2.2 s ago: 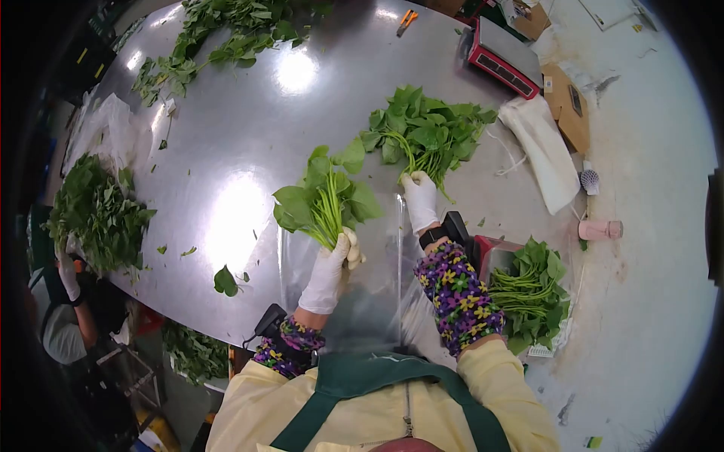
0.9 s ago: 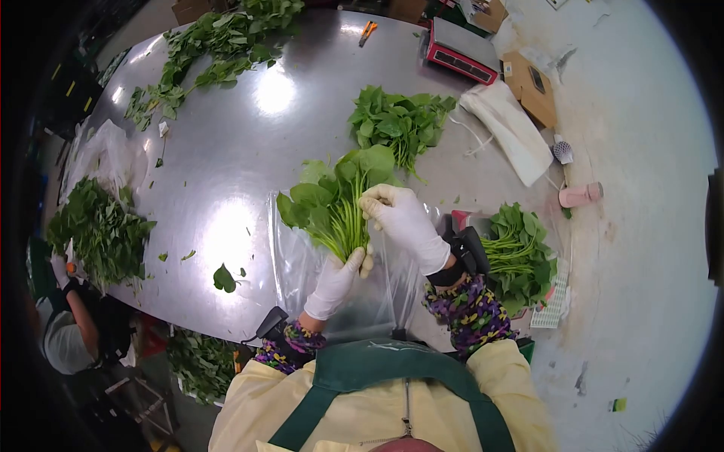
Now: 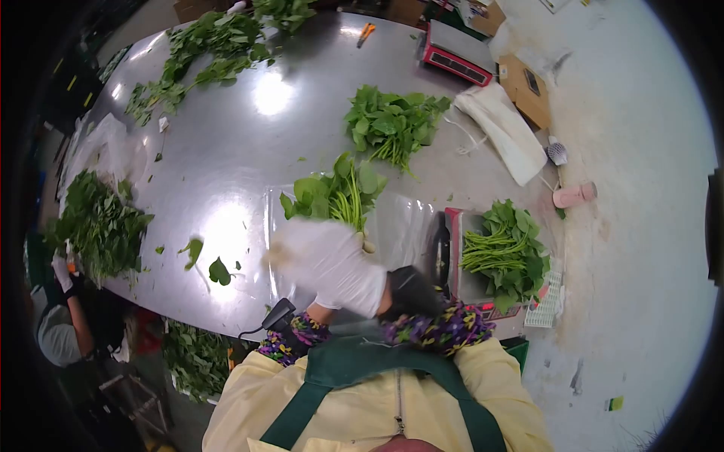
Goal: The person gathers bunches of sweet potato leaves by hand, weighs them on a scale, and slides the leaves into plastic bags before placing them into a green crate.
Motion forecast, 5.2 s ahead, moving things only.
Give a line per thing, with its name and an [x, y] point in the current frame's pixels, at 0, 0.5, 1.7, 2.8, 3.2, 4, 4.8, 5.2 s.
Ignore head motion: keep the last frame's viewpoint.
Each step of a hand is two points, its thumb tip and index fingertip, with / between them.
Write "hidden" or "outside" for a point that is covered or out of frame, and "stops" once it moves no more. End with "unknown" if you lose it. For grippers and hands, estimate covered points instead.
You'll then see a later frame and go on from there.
bunch of sweet potato leaves: [336, 197] [320, 201] [345, 191] [344, 201] [333, 209] [333, 211] [313, 193] [307, 183]
small green leaf: [193, 250] [203, 307] stops
left hand: [359, 237]/[359, 233] [350, 235]/[345, 232] [351, 246]/[348, 236] [357, 215]/[366, 215] [352, 227]/[358, 222] [348, 224]/[356, 220] [337, 222]/[341, 223] [326, 203]/[335, 208]
right hand: [302, 237]/[306, 227] [355, 211]/[368, 216] [337, 185]/[332, 174] [383, 223]/[385, 220] [370, 241]/[376, 234] [370, 232]/[371, 227] [357, 186]/[357, 191] [411, 175]/[422, 179]

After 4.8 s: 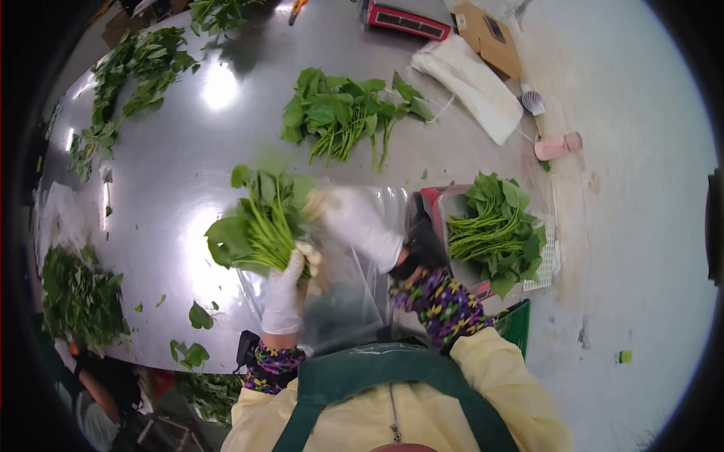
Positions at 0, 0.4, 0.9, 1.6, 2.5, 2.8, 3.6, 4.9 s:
bunch of sweet potato leaves: [262, 224] [254, 212] [266, 220] [325, 264] [579, 280] [567, 233] [518, 223] [539, 234]
left hand: [298, 251]/[304, 249] [281, 230]/[293, 231] [301, 231]/[316, 231] [365, 284]/[374, 292] [482, 278]/[481, 262] [467, 248]/[469, 241] [480, 223]/[479, 222] [385, 248]/[382, 240]
right hand: [311, 202]/[313, 205] [376, 158]/[389, 158] [428, 141]/[419, 145] [422, 347]/[429, 329] [587, 286]/[590, 284] [574, 234]/[575, 231] [524, 221]/[522, 219] [553, 233]/[552, 230]

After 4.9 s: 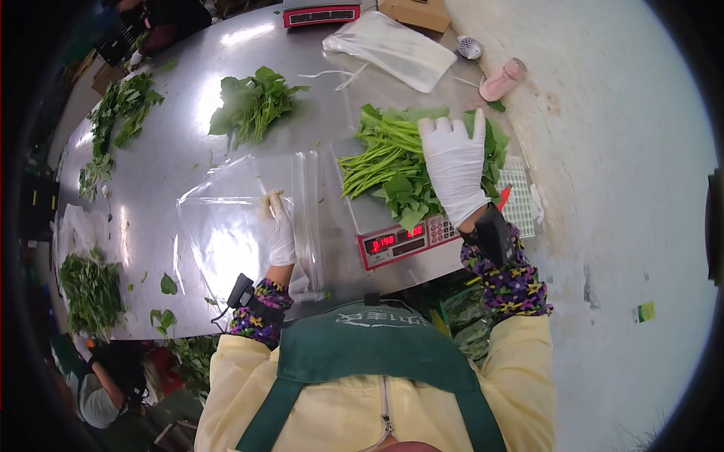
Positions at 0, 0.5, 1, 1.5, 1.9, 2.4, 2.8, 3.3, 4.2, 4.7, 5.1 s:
bunch of sweet potato leaves: [428, 145] [396, 157] [398, 157] [406, 154] stops
left hand: [279, 196]/[279, 191] [370, 185]/[368, 146] [367, 179]/[369, 146] [360, 196]/[350, 151] [302, 190]/[302, 182] [322, 172]/[321, 165] [373, 141]/[366, 137] [350, 121]/[354, 125] [278, 130]/[283, 136] [370, 136]/[360, 132] [335, 123]/[335, 119]
right hand: [433, 134]/[431, 131] [388, 177]/[383, 151] [401, 178]/[399, 140] [424, 157]/[425, 133] [442, 170]/[442, 153] [407, 184]/[402, 165] [389, 174]/[384, 144] [392, 178]/[386, 152] stops

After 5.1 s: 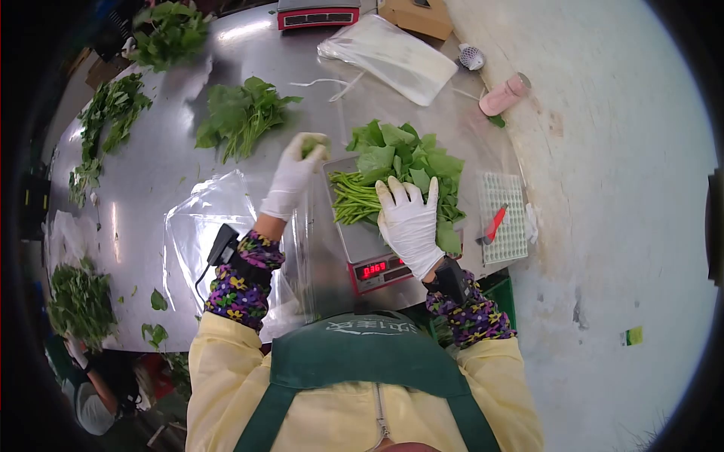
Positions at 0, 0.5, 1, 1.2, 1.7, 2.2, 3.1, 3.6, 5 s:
left hand: [325, 147]/[326, 142] [355, 147]/[353, 151] [388, 147]/[385, 144] [386, 169]/[387, 152] [380, 175]/[387, 164] [381, 175]/[382, 167] [157, 318]/[146, 315] [154, 211]/[153, 211] [243, 146]/[231, 141]
right hand: [386, 211]/[383, 184] [385, 212]/[382, 186] [386, 210]/[382, 186] [387, 211]/[385, 186] [389, 210]/[387, 187] [390, 209]/[387, 190] [355, 242]/[346, 228] [340, 251]/[332, 238] unknown

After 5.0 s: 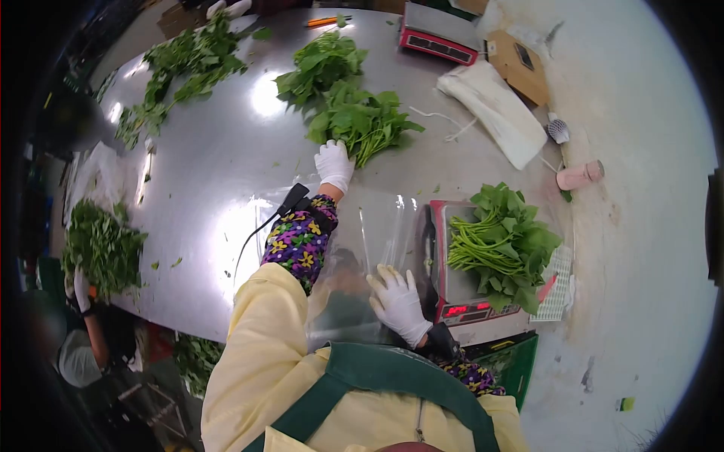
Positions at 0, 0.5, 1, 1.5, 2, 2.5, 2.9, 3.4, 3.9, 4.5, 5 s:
bunch of sweet potato leaves: [348, 122] [319, 124] [342, 161] [348, 193] [337, 201] [326, 197] [315, 184] [297, 138] [339, 118] [308, 115] [305, 104]
left hand: [352, 155]/[341, 145] [316, 135]/[328, 137] [337, 197]/[353, 189] [344, 213]/[367, 211] [331, 206]/[349, 201] [336, 203]/[353, 207] [345, 200]/[358, 207] [336, 136]/[339, 141] [355, 141]/[343, 137] [329, 127]/[325, 128] [316, 116]/[311, 114]

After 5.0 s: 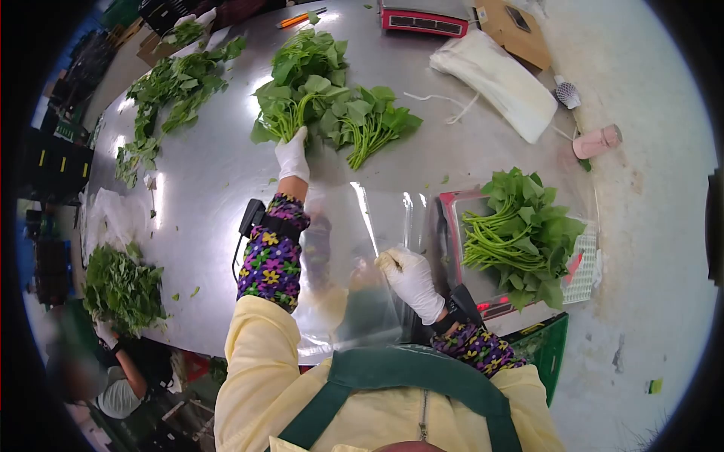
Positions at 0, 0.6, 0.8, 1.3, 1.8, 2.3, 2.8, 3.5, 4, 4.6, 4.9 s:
bunch of sweet potato leaves: [290, 113] [283, 196] [241, 204] [332, 130] [294, 132] [253, 224] [361, 309] [628, 295] [536, 247] [539, 250] [546, 262]
left hand: [302, 124]/[298, 122] [278, 216]/[291, 216] [244, 208]/[258, 200] [367, 146]/[347, 150] [304, 131]/[311, 132] [251, 229]/[261, 223] [345, 346]/[348, 333] [554, 303]/[577, 271] [501, 270]/[514, 223] stops
right hand: [382, 258]/[383, 259] [365, 241]/[361, 245] [363, 257]/[360, 258] [378, 262]/[374, 265] [377, 257]/[372, 262] [349, 284]/[346, 288] [353, 370]/[312, 373] [607, 279]/[612, 275] [518, 259]/[521, 231] [525, 262]/[541, 226] [541, 273]/[551, 253]

